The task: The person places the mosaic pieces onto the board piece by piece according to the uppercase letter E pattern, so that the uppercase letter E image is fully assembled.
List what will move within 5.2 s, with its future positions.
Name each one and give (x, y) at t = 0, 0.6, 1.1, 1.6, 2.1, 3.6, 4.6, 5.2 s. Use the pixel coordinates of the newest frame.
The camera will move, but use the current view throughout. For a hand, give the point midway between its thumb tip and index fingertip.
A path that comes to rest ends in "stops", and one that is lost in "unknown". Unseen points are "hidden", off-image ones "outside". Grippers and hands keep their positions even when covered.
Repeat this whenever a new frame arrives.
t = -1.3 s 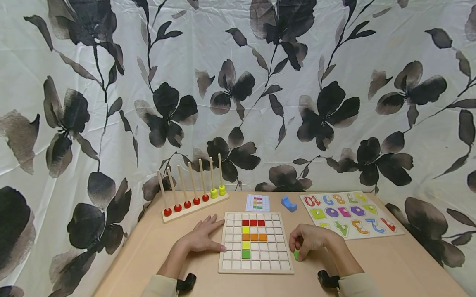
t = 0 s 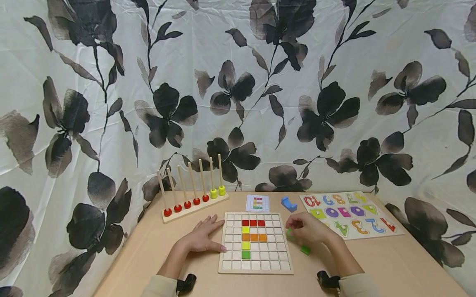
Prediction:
green square mosaic tile: (289, 233) (280, 231) (274, 231) (266, 236) (261, 244) (255, 255) stops
right hand: (287, 233) (280, 231) (275, 233) (266, 239) (261, 247) (255, 259) (270, 231) (285, 228)

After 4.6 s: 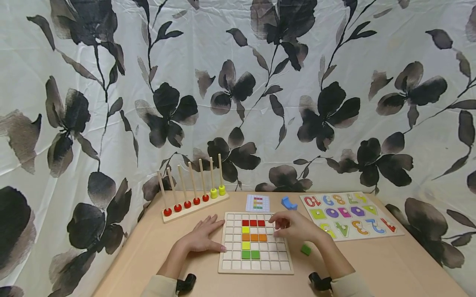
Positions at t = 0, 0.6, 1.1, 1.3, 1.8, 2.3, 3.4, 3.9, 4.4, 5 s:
green square mosaic tile: (306, 249) (306, 249) (306, 249) (306, 249) (305, 249) (304, 248) (293, 235) (290, 225) (282, 224) (274, 228)
right hand: (270, 231) (285, 228) (299, 241) (303, 247) (305, 251) (305, 252) (294, 235) (288, 226) (282, 226) (274, 231)

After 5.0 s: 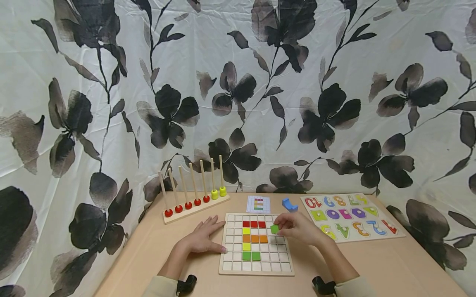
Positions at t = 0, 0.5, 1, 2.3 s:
green square mosaic tile: (274, 229) (270, 237) (267, 249) hidden
right hand: (275, 232) (270, 240) (266, 252) unknown

